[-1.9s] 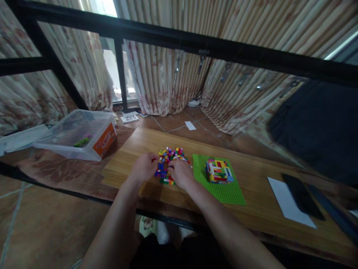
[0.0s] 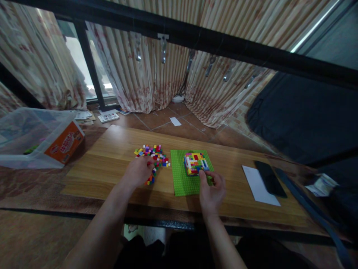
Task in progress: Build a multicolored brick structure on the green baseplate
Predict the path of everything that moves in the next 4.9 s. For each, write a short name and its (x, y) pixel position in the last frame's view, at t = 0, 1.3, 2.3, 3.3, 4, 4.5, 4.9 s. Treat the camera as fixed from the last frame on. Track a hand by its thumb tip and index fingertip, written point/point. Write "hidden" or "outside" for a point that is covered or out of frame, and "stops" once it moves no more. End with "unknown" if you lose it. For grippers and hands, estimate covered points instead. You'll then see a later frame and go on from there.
small red brick: (150, 164) (138, 156) (126, 153) (136, 153) (136, 154) (136, 154) (132, 154)
small blue brick: hidden hidden (153, 182) (195, 169) stops
left hand: (152, 164)/(153, 171) (141, 158)/(144, 161) (131, 151)/(136, 155) (142, 151)/(144, 156) (142, 152)/(145, 156) (141, 152)/(144, 157) (139, 152)/(140, 155)
right hand: (204, 171)/(205, 173) (210, 172)/(211, 170) (159, 183)/(156, 180) (197, 171)/(198, 166) (197, 165)/(204, 159) unknown

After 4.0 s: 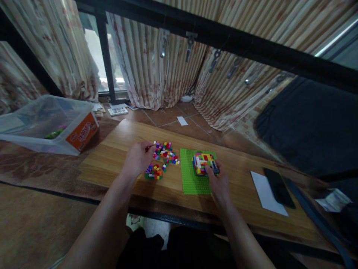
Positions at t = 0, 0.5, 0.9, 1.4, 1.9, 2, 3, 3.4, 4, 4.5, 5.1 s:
small red brick: (148, 148) (148, 149) (144, 148) (146, 149) (142, 149) (141, 149) (140, 148) (141, 148) (147, 148) stops
left hand: (154, 147)/(156, 152) (154, 147)/(156, 152) (151, 146)/(152, 150) (151, 147)/(153, 150) (147, 147)/(149, 150) (146, 146)/(149, 150) (144, 147)/(146, 150) (145, 147)/(147, 150) (152, 148)/(153, 150) stops

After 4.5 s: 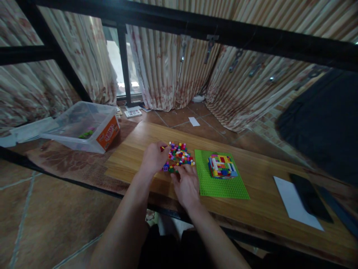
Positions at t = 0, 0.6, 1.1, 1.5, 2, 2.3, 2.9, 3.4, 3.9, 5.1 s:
small red brick: (163, 149) (163, 149) (174, 149) (202, 162) (207, 168) (207, 168) (208, 168) (209, 169) (227, 172) (223, 172)
left hand: (168, 147)/(169, 149) (170, 147)/(170, 149) (182, 148)/(182, 150) (210, 163)/(209, 169) (214, 169)/(215, 175) (213, 169)/(215, 174) (213, 169)/(215, 174) (214, 168)/(216, 174) (229, 175)/(231, 177) (224, 175)/(227, 176)
right hand: (174, 174)/(172, 169) (172, 173)/(170, 174) (180, 171)/(174, 170) (238, 172)/(233, 167) (234, 173)/(227, 166) (233, 173)/(228, 165) (232, 173)/(229, 169) (232, 173)/(230, 170) (234, 174)/(232, 170) (233, 172)/(230, 173)

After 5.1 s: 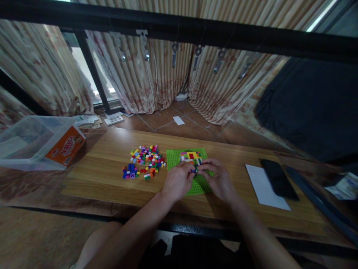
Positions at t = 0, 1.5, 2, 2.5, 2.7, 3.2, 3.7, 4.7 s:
small red brick: (191, 171) (171, 160) hidden hidden hidden hidden hidden hidden
small white brick: (147, 176) hidden hidden hidden (147, 176) (172, 178) (179, 185) (200, 171)
small orange brick: hidden hidden hidden hidden hidden (177, 178) (181, 185) hidden
left hand: (192, 174)/(195, 174) (173, 167)/(178, 158) unknown
right hand: (199, 169)/(197, 170) (205, 161)/(203, 162) (200, 167)/(198, 169) (199, 168)/(198, 169) (199, 168)/(198, 169) (183, 178)/(182, 175) (182, 185)/(184, 192) (199, 173)/(198, 170)

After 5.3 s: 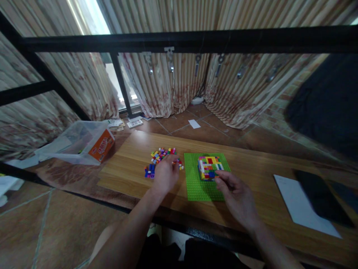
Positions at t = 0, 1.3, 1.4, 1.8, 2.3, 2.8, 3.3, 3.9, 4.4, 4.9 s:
small white brick: (216, 176) (224, 172) (220, 172) (207, 174) (208, 173) (217, 171) hidden hidden hidden hidden
left hand: (177, 164)/(181, 161) (202, 177)/(201, 177) (203, 178)/(203, 178) (206, 179)/(205, 179) (207, 176)/(207, 176) (208, 175)/(209, 175) (207, 175)/(208, 179) (207, 175)/(207, 179) (172, 172)/(178, 172) (172, 171)/(175, 171)
right hand: (216, 178)/(213, 174) (225, 170)/(223, 169) (222, 173)/(218, 172) (210, 182)/(203, 177) (210, 177)/(207, 176) (221, 172)/(218, 172) (214, 169)/(217, 164) (210, 169)/(216, 164) (213, 170)/(218, 165) (220, 168)/(223, 163)

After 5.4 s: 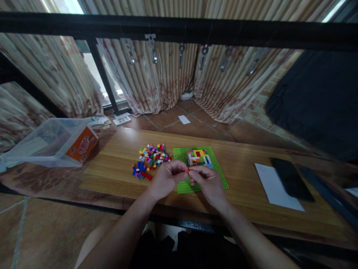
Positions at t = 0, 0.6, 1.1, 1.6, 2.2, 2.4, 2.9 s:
small orange brick: (187, 170) (187, 171) (159, 152) (146, 149) (185, 164) (188, 166) (194, 166)
left hand: (191, 176)/(188, 174) (189, 174)/(186, 173) (163, 155)/(162, 151) (148, 151)/(146, 150) (184, 167)/(186, 167) (189, 168)/(192, 169) (195, 170)/(196, 170)
right hand: (188, 171)/(187, 172) (184, 175)/(184, 173) (170, 179)/(171, 179) (165, 171)/(158, 166) (214, 164)/(211, 164) (216, 161)/(214, 162) (213, 164)/(209, 165)

